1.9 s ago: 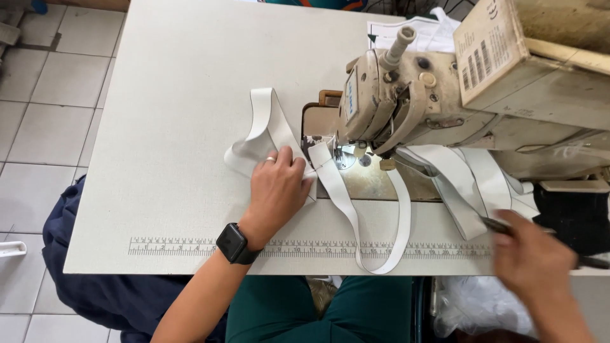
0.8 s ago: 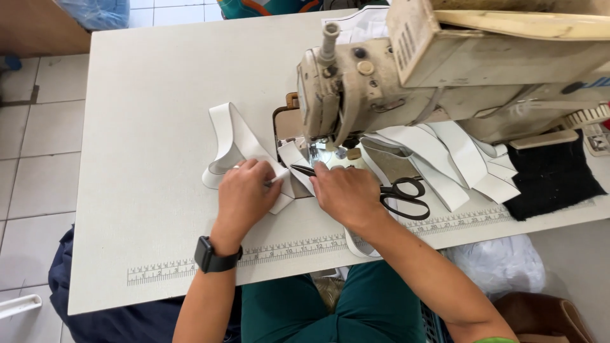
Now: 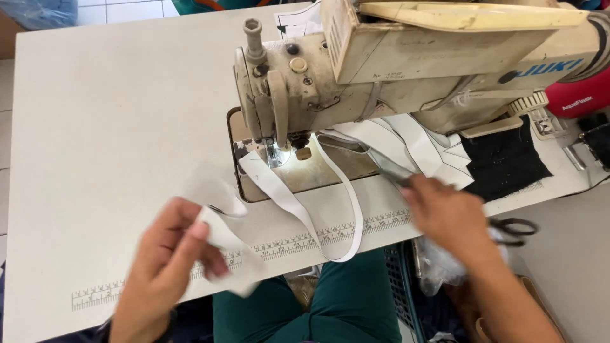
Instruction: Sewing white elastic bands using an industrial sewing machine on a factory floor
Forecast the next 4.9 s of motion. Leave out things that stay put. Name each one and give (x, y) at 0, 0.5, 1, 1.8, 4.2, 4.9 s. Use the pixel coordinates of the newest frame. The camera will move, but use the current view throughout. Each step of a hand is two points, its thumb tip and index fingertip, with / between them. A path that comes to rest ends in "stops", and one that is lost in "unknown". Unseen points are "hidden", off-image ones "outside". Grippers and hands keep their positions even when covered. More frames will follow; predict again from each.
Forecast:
black scissors: (462, 212) (488, 158) (480, 164) stops
white elastic band loop: (221, 224) (389, 163) (376, 171) stops
small metal bobbin case: hidden hidden hidden hidden (269, 301) (286, 267)
small dark bobbin: hidden hidden hidden hidden (444, 206) (337, 226)
left hand: (205, 227)/(217, 230) (348, 123)/(340, 118) (346, 155)/(330, 132) (260, 232)/(249, 217) (258, 290)/(285, 294) (279, 270)/(287, 240)
right hand: (407, 192)/(415, 186) (537, 134)/(536, 134) (554, 96)/(535, 99) (591, 128)/(588, 120) (449, 209)/(444, 198) (346, 226)/(329, 221)

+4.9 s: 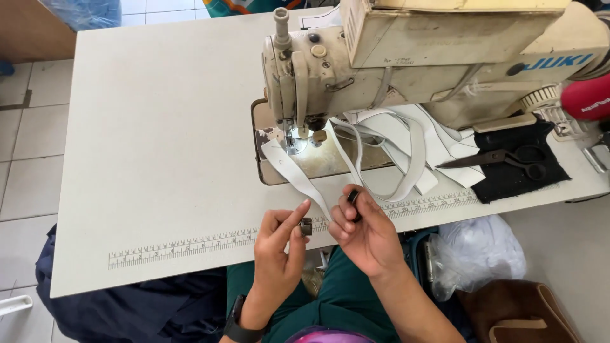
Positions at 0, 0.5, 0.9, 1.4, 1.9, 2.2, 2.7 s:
small metal bobbin case: (305, 227) (331, 228) (333, 227) (335, 235) (346, 243) (377, 295) (313, 271)
small dark bobbin: (353, 197) (363, 233) (366, 235) (378, 236) hidden hidden hidden
left hand: (298, 229)/(307, 203) (323, 234)/(326, 215) (333, 243)/(329, 225) (331, 240)/(331, 225) (342, 246)/(339, 237) (380, 285)/(385, 290) (313, 267)/(316, 263)
right hand: (361, 198)/(346, 193) (341, 238)/(346, 232) (337, 239)/(353, 243) (352, 231)/(363, 243) (358, 218)/(369, 231) (454, 204)/(457, 194) (554, 101)/(555, 92)

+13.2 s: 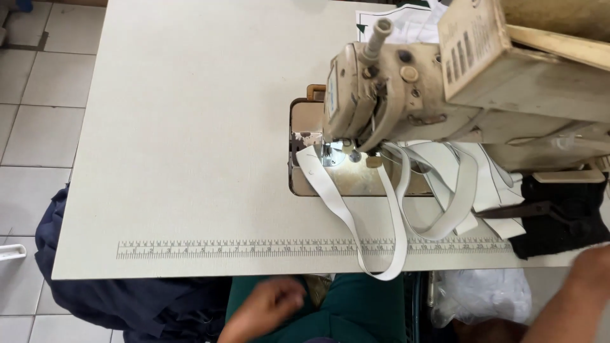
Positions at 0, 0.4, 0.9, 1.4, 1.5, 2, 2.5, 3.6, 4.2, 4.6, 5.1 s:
white elastic band loop: (360, 208) (352, 210) (345, 202) (343, 205) (341, 206) (344, 205) (331, 208) (321, 223) (333, 219) (333, 220) (339, 213)
left hand: (308, 320)/(315, 311) (337, 211)/(326, 194) (316, 194)/(311, 188) (318, 186)/(324, 180) (322, 187)/(325, 182) (317, 183)/(320, 163) (302, 209)/(312, 197) (298, 198)/(302, 183) (322, 170)/(335, 161) (332, 182)/(337, 181) (278, 159)/(277, 156)
right hand: outside/(591, 231) (346, 218)/(348, 185) (344, 173)/(362, 162) (340, 203)/(344, 175) (340, 214)/(341, 179) (366, 192)/(354, 180) (382, 201)/(376, 199) (345, 196)/(341, 185) (355, 182)/(353, 191) (355, 180)/(351, 185) (360, 183)/(356, 185)

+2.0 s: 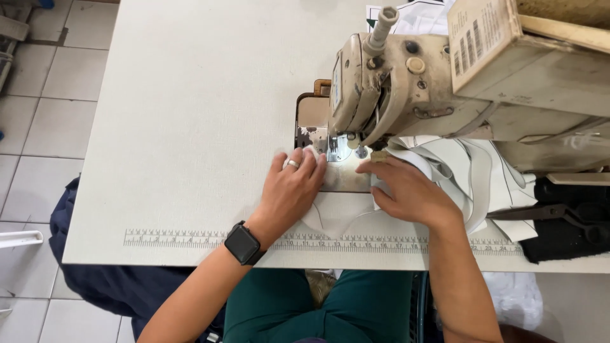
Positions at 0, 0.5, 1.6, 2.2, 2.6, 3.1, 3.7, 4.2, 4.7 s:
white elastic band loop: (348, 198) (336, 201) (325, 216) (337, 211) (337, 212) (343, 206) (324, 215) (334, 189) (333, 187)
left hand: (321, 175)/(325, 155) (305, 201)/(316, 189) (301, 188)/(306, 174) (327, 162)/(340, 153) (336, 174)/(341, 173) (283, 149)/(282, 146) (323, 233)/(308, 227) (330, 177)/(327, 177) (332, 176)/(334, 169)
right hand: (369, 184)/(358, 172) (387, 195)/(381, 193) (349, 188)/(345, 178) (360, 174)/(357, 184) (359, 172)/(356, 178) (364, 175)/(360, 177) (336, 213)/(338, 219) (339, 172)/(360, 167) (341, 174)/(362, 170)

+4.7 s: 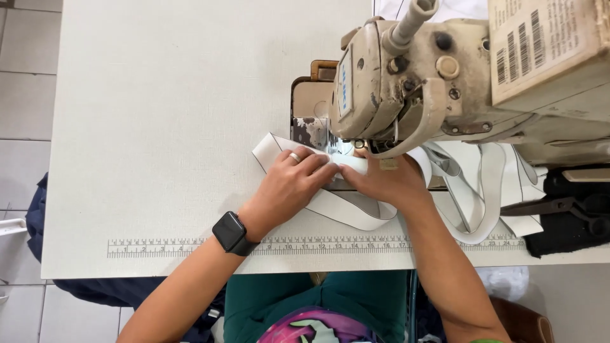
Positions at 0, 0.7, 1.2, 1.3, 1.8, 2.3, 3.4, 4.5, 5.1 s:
white elastic band loop: (332, 181) (338, 180) (326, 168) (326, 167) (325, 159) (321, 149) (327, 145) (324, 132) (334, 154)
left hand: (332, 174)/(334, 167) (330, 171)/(331, 170) (331, 156)/(331, 154) (331, 157)/(331, 153) (336, 171)/(332, 156) (322, 154)/(328, 136) (330, 182)/(332, 158) (321, 163)/(328, 147) (341, 192)/(323, 167)
right hand: (342, 170)/(363, 163) (346, 175)/(355, 150) (337, 186)/(337, 163) (339, 183)/(337, 162) (338, 177)/(338, 158) (343, 174)/(341, 161) (334, 180)/(342, 161) (345, 162)/(363, 160) (344, 183)/(343, 169)

